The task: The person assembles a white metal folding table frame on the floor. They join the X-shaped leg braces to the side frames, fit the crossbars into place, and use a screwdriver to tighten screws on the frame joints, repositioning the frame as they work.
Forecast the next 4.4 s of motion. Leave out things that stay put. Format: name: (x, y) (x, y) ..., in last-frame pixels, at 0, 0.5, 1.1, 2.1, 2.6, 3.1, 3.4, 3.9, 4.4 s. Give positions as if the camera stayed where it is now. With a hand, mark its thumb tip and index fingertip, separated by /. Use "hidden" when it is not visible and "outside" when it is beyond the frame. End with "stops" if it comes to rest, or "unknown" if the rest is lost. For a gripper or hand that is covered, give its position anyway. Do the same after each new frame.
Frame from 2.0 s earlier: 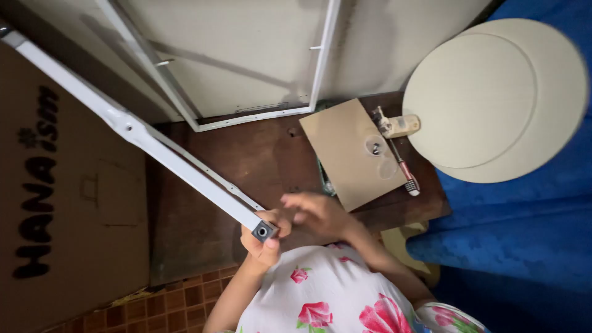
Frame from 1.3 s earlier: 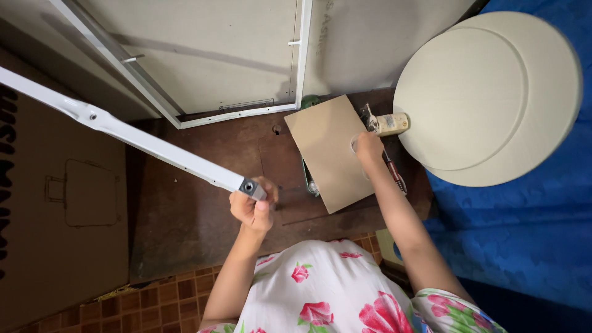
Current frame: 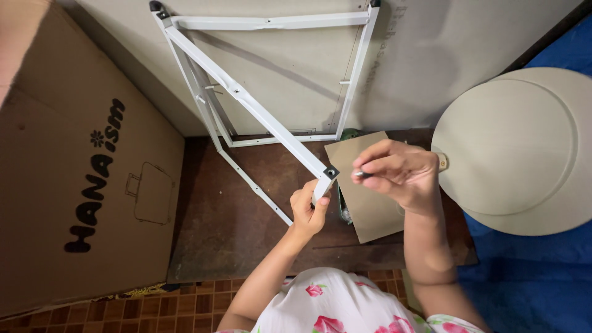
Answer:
white metal leg frame: (238, 91) (228, 88) (227, 87) (220, 88) (224, 91) stops
black screw-in foot: (363, 174) (319, 176) (313, 169) (310, 169) (308, 168) (312, 171) (314, 173) (318, 176) (312, 176)
right hand: (366, 180)/(367, 168) (329, 180)/(315, 166) (314, 157)/(311, 145) (308, 172)/(333, 161) (302, 180)/(309, 169) (311, 170)/(328, 162) (331, 186)/(320, 181) (319, 159)/(326, 161) (319, 179)/(320, 172)

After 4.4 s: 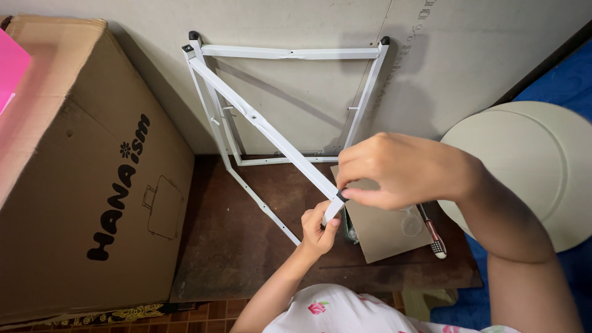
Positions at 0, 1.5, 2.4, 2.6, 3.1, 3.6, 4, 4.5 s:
black screw-in foot: (343, 194) (344, 194) (336, 195) (326, 192) (345, 203) hidden hidden hidden
left hand: (339, 217)/(338, 204) (339, 218)/(339, 204) (296, 202)/(285, 191) (324, 204)/(312, 195) (345, 202)/(348, 201) (352, 200)/(318, 204) (332, 201)/(323, 198) (319, 204)/(307, 197)
right hand: (350, 197)/(349, 190) (348, 199)/(364, 188) (329, 216)/(323, 182) (320, 217)/(316, 187) (328, 216)/(317, 205) (322, 214)/(317, 214) (324, 214)/(314, 211) (320, 219)/(313, 215)

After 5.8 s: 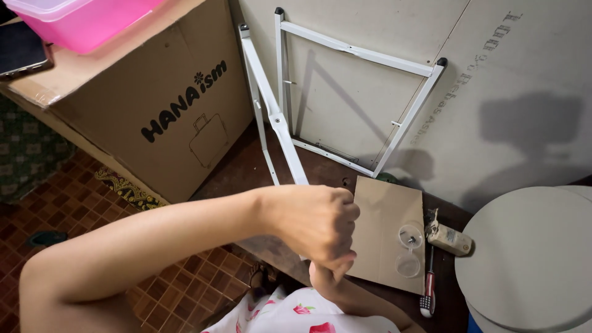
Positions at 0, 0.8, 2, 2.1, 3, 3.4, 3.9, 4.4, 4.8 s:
white metal leg frame: (277, 120) (295, 110) (293, 187) (301, 192) (325, 214) (340, 211) (360, 209) (362, 212) (356, 212)
black screw-in foot: (412, 239) (412, 239) (412, 239) (412, 239) (424, 253) (449, 238) (486, 186) (276, 98) (276, 93)
left hand: (348, 256)/(319, 235) (335, 219)/(324, 212) (236, 89)/(244, 106) (249, 90)/(252, 109) (281, 108)/(276, 117) (286, 108)/(282, 113) (297, 113)/(292, 121) (300, 118)/(296, 127) (292, 118)/(295, 122)
right hand: (319, 253)/(327, 247) (321, 233)/(317, 225) outside/(368, 302) outside/(378, 313) (424, 254)/(426, 253) (440, 234)/(447, 232) (480, 194)/(470, 174) (275, 108)/(269, 96) (276, 98)/(265, 93)

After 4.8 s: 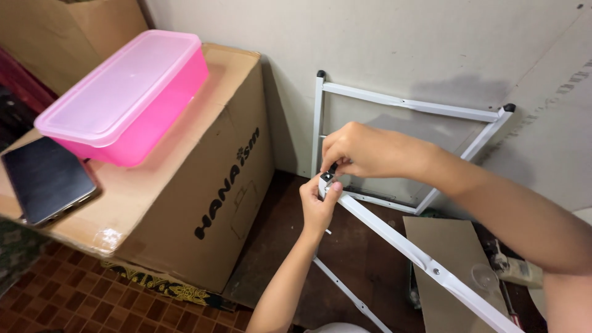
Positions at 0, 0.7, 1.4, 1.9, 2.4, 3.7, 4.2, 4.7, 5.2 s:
right hand: (337, 176)/(324, 173) (333, 178)/(329, 171) (336, 176)/(328, 174) (332, 172)/(332, 168) (325, 172)/(347, 170) (336, 181)/(337, 176) (337, 183)/(328, 180) (335, 181)/(322, 179) (330, 175)/(323, 173)

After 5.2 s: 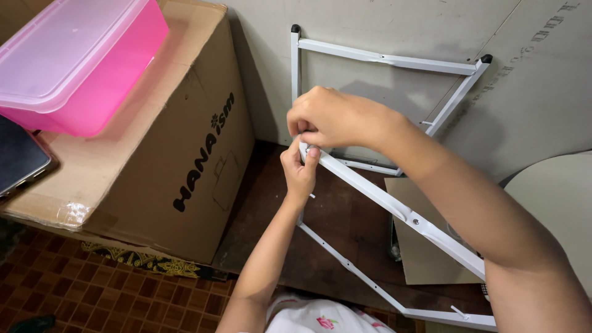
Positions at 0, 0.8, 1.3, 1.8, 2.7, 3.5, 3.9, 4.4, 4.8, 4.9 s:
white metal leg frame: (416, 221) (417, 222) (417, 222) (417, 220) (423, 225) (431, 197) (435, 203) (435, 211) (424, 220) (423, 218)
black screw-in foot: (308, 137) (307, 139) (307, 138) hidden hidden (302, 134) (302, 136) (309, 151) stops
left hand: (317, 147)/(316, 144) (317, 148)/(317, 148) (317, 148)/(318, 147) (317, 147)/(317, 142) (325, 154)/(321, 140) (329, 155)/(325, 148) (328, 153)/(323, 150) (319, 157)/(319, 158) (293, 153)/(308, 161) (291, 151)/(307, 155)
right hand: (306, 134)/(299, 132) (310, 126)/(295, 121) (308, 136)/(301, 133) (306, 137)/(307, 132) (328, 126)/(323, 123) (318, 149)/(327, 137) (314, 148)/(329, 143) (333, 147)/(378, 150) outside outside

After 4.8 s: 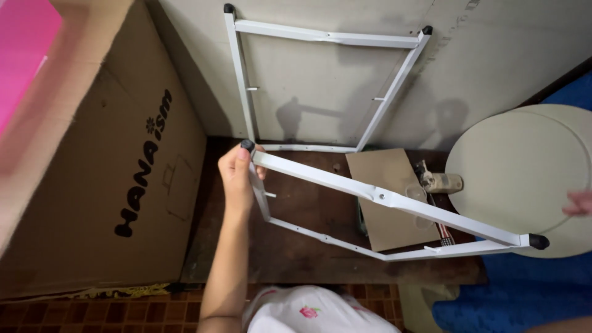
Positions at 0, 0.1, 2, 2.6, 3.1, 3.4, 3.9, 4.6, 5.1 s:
white metal leg frame: (381, 196) (379, 195) (493, 215) (461, 171) (414, 124) (413, 100) (440, 132) (529, 141) (465, 111)
white metal leg frame: (327, 36) (327, 36) (310, 48) (269, 80) (295, 90) (303, 87) (247, 90) (204, 117) (250, 113)
left hand: (242, 148)/(261, 154) (239, 145)/(258, 147) (206, 59)/(223, 75) (157, 174)/(184, 173) (172, 192)/(200, 186) (182, 192)/(208, 187) (147, 201)/(178, 195) (102, 268)/(134, 245) (143, 223)/(172, 210)
right hand: (544, 228)/(546, 188) (558, 277)/(554, 228) (585, 308)/(556, 294) (551, 283)/(523, 265) (530, 230)/(505, 204) (525, 205)/(508, 179) (566, 217)/(544, 201) (583, 306)/(549, 301) (543, 264)/(538, 231)

